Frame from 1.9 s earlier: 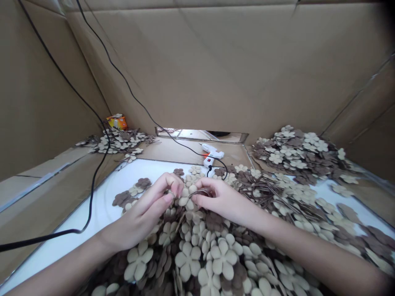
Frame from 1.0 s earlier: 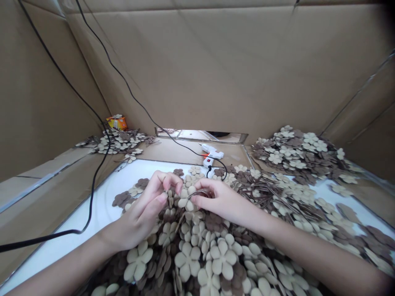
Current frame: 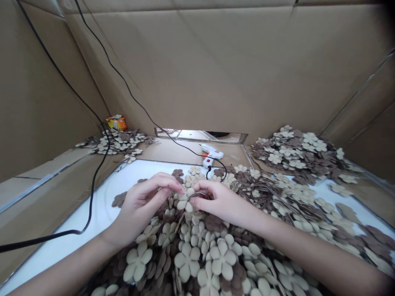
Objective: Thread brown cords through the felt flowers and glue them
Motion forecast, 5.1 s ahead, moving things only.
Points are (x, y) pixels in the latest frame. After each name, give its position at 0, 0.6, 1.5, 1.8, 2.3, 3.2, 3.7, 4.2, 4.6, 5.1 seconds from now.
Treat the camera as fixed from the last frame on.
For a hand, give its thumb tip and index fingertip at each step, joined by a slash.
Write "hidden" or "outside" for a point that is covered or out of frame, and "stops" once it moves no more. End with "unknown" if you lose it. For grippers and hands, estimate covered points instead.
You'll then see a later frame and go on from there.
left hand: (169, 188)/(180, 192) (175, 193)/(187, 183) (168, 188)/(179, 197) (165, 184)/(166, 208) (160, 173)/(167, 196) (187, 193)/(180, 205) (187, 191)/(176, 203) (185, 194)/(178, 205) (185, 189)/(181, 202) (190, 193)/(184, 203)
right hand: (192, 202)/(189, 199) (191, 203)/(186, 199) (192, 204)/(186, 202) (191, 203)/(186, 202) (191, 202)/(188, 201) (189, 196)/(193, 202) (193, 187)/(197, 196) (193, 184)/(204, 199) (196, 178)/(199, 191) (199, 173)/(201, 190)

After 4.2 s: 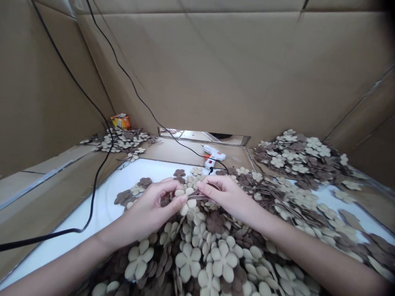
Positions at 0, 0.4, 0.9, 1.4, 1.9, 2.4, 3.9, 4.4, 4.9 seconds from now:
white hot glue gun: (214, 156) (214, 156) (214, 156) (214, 156) (214, 156) (214, 156) hidden (196, 125) (168, 156)
beige felt flower: (186, 200) (190, 195) (185, 198) (182, 200) (109, 139) hidden hidden hidden hidden
left hand: (188, 194)/(181, 205) (188, 189)/(184, 202) (193, 193)/(187, 203) (191, 195)/(185, 204) (127, 141)/(124, 143) (133, 166)/(125, 181) unknown
right hand: (197, 184)/(207, 199) (200, 179)/(202, 192) (202, 174)/(204, 191) (212, 164)/(212, 180) (212, 163)/(213, 179) (218, 186)/(224, 201) (179, 202)/(169, 198) (164, 204)/(154, 196) (202, 174)/(198, 164)

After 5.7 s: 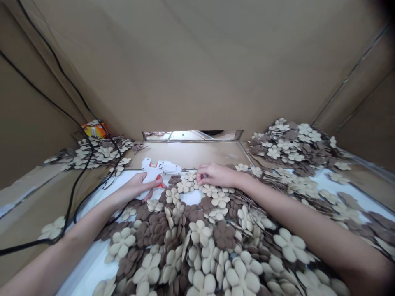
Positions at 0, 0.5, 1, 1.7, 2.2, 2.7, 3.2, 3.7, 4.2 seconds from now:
left hand: (163, 180)/(163, 187) (165, 181)/(163, 187) (166, 181)/(161, 189) (166, 181)/(161, 188) (166, 181)/(162, 189) (167, 184)/(162, 189) (167, 184)/(157, 192) stops
right hand: (200, 183)/(201, 184) (211, 154)/(212, 160) (219, 146)/(218, 151) (215, 148)/(213, 148) (208, 159)/(207, 144) (195, 180)/(191, 173) stops

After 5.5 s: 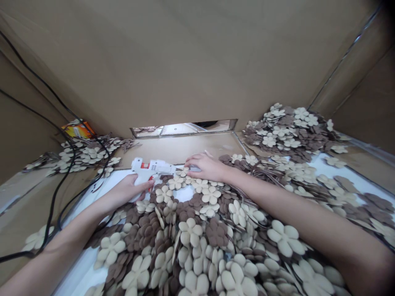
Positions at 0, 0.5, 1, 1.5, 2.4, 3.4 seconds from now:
white hot glue gun: (150, 169) (150, 169) (150, 169) (150, 171) (145, 155) (150, 153)
left hand: (157, 181)/(149, 192) (157, 182)/(150, 192) (156, 182)/(150, 192) (155, 183)/(150, 192) (150, 158)/(139, 172) (173, 170)/(173, 173)
right hand: (187, 174)/(185, 169) (187, 174)/(186, 170) (187, 175)/(186, 170) (187, 175)/(185, 170) (187, 173)/(184, 169) (254, 124)/(246, 125)

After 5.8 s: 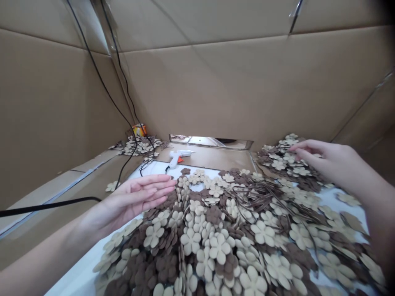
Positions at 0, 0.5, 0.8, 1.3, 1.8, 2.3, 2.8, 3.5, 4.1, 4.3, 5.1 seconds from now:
brown cord: hidden hidden hidden (255, 185) (250, 173) (240, 161) (229, 166) (235, 173) (231, 172) (230, 174) (226, 183)
left hand: (158, 189)/(167, 176) (174, 163)/(173, 172) (188, 178)/(190, 177) (202, 178)/(204, 182) (232, 172)/(234, 171) (254, 174)/(252, 179) (238, 166)/(242, 176) (227, 161)/(229, 162) (239, 175)/(239, 179) (236, 176)/(238, 179) (231, 178)/(236, 182)
right hand: (299, 154)/(293, 153) (298, 165)/(293, 165) (292, 170)/(286, 167) (260, 187)/(262, 186) (257, 173)/(255, 175) (245, 162)/(240, 164) (240, 167)/(238, 160) (240, 165)/(237, 170) (234, 170)/(233, 172) stops

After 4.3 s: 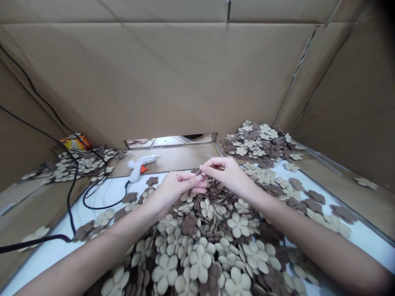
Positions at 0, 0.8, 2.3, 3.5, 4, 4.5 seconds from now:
brown cord: (196, 176) (194, 188) (196, 178) (144, 180) stops
beige felt flower: hidden hidden hidden (160, 175) (150, 175) (146, 175)
left hand: (203, 177)/(206, 179) (199, 180)/(205, 183) (198, 179)/(197, 185) (146, 180)/(144, 185) stops
right hand: (200, 169)/(200, 175) (201, 172)/(201, 174) (197, 176)/(197, 182) (164, 172)/(167, 172) (157, 174)/(163, 173) (150, 175)/(159, 172)

